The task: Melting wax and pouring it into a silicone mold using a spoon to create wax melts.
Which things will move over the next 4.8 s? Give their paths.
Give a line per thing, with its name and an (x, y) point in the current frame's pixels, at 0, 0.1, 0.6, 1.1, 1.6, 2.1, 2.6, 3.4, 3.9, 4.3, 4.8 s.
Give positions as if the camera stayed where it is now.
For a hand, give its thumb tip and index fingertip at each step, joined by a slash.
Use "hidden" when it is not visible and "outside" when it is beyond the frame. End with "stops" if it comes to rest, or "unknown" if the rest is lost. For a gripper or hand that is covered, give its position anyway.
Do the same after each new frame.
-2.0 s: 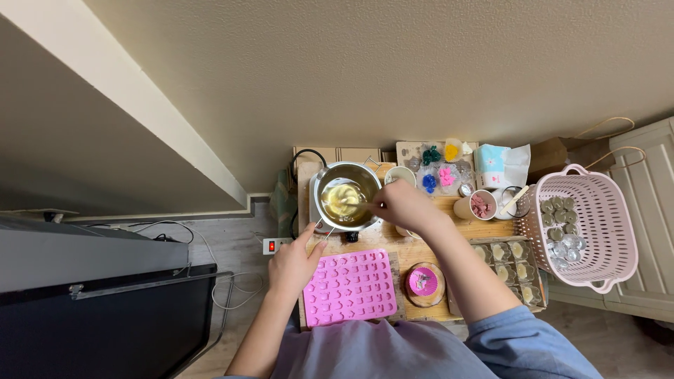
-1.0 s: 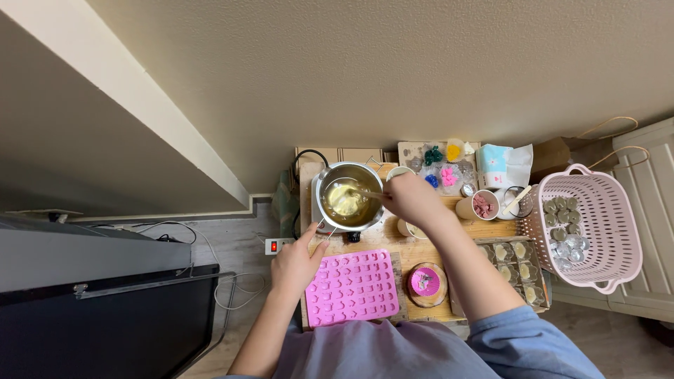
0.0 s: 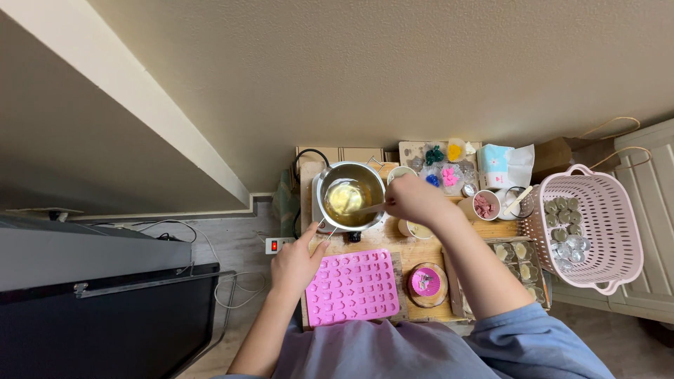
wooden stirring stick: (372, 208) (374, 195) (369, 196) (364, 214) (376, 205) (379, 197) (377, 203) (385, 205) (363, 199) (370, 206) (374, 208)
right hand: (384, 205)/(387, 204) (385, 201)/(388, 201) (376, 203)/(383, 202) (379, 212)/(384, 210) (385, 209)/(391, 207) (395, 206)/(400, 203) (394, 208)/(397, 204) (402, 215)/(407, 212) (377, 207)/(382, 206) (390, 214)/(395, 213) (381, 213)/(390, 215)

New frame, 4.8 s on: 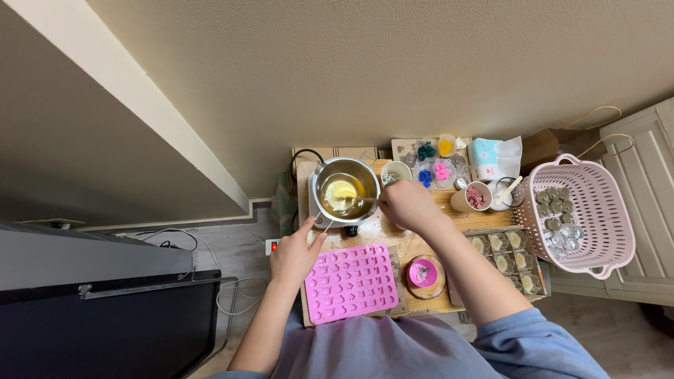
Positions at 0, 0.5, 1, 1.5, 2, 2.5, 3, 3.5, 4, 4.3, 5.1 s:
steel melting pot with wire handle: (345, 191) (345, 191) (345, 191) (345, 191) (345, 191) (345, 191) (346, 191) (344, 190) (346, 192) (363, 202) (363, 202)
wooden stirring stick: (369, 200) (364, 200) (366, 195) (368, 198) (366, 198) (361, 193) (381, 198) (380, 195) (390, 204) (424, 201) (438, 228)
left hand: (325, 236)/(312, 216) (324, 235)/(312, 217) (326, 236)/(314, 218) (328, 236)/(317, 218) (328, 236)/(316, 219) (326, 237)/(314, 220) (328, 238)/(311, 233) (326, 238)/(312, 236) (324, 237)/(307, 235) (325, 241)/(303, 227) (342, 234)/(345, 244)
right hand: (376, 205)/(385, 207) (374, 203)/(386, 206) (373, 202)/(382, 203) (378, 204)/(385, 205) (378, 204)/(384, 206) (380, 202)/(383, 201) (398, 209)/(401, 206) (401, 210)/(403, 207) (405, 215)/(408, 213) (439, 217)/(441, 214) (439, 227)/(448, 223)

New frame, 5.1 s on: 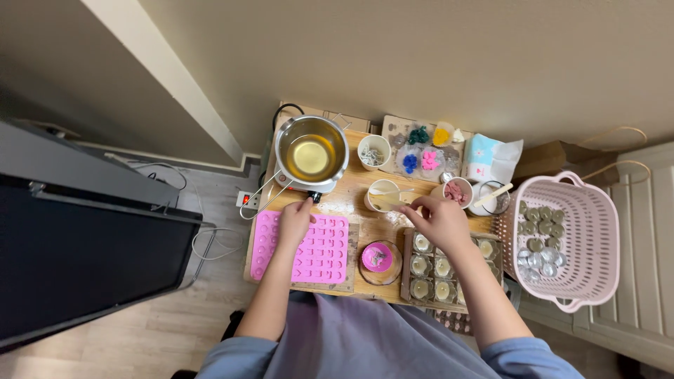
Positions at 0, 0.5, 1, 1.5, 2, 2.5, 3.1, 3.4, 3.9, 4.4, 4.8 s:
steel melting pot with wire handle: (312, 152) (312, 152) (312, 152) (312, 152) (312, 152) (312, 152) (312, 152) (312, 152) (312, 152) (289, 174) (280, 177)
wooden stirring stick: (390, 204) (393, 206) (387, 205) (387, 205) (387, 205) (387, 205) (387, 193) (378, 196) stops
white plastic spoon: (385, 192) (385, 192) (385, 192) (385, 192) (383, 192) (386, 191) (390, 190) (407, 199) (384, 216) (381, 230) (385, 236)
left hand: (310, 198)/(312, 210) (315, 196)/(312, 203) (316, 198)/(308, 201) (303, 196)/(316, 203) (300, 197)/(316, 202) (337, 210)/(340, 206) (371, 213)/(354, 181) (341, 226)/(325, 206) (291, 218)/(294, 218) (284, 207)/(289, 225) (264, 200)/(269, 219)
right hand: (402, 210)/(415, 209) (416, 208)/(424, 206) (424, 202)/(430, 201) (406, 188)/(418, 190) (395, 189)/(407, 193) (396, 190)/(404, 189) (405, 197)/(409, 196) (438, 213)/(431, 220) (404, 246)/(397, 252) (399, 263)/(392, 265) (403, 266)/(395, 267)

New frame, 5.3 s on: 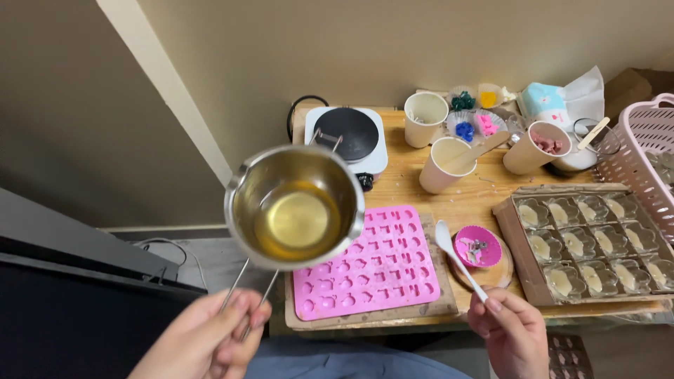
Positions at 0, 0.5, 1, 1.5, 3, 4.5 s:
steel melting pot with wire handle: (295, 207) (277, 266) (235, 294) (230, 306) (235, 311) (246, 311)
white plastic spoon: (459, 262) (438, 256) (407, 257) (398, 222) (350, 333) (385, 259)
pink silicone mold: (364, 263) (364, 263) (364, 263) (364, 263) (380, 278) (370, 282)
left hand: (247, 296)/(256, 325) (231, 344)/(242, 370) (206, 350)/(224, 378) (207, 355)/(226, 378) (207, 359)/outside (223, 352)/(238, 372)
right hand: (496, 302)/(482, 308) (483, 294)/(472, 297) (441, 283)/(433, 286) (437, 240)/(431, 246) (394, 324)/(389, 324) (419, 286)/(413, 297)

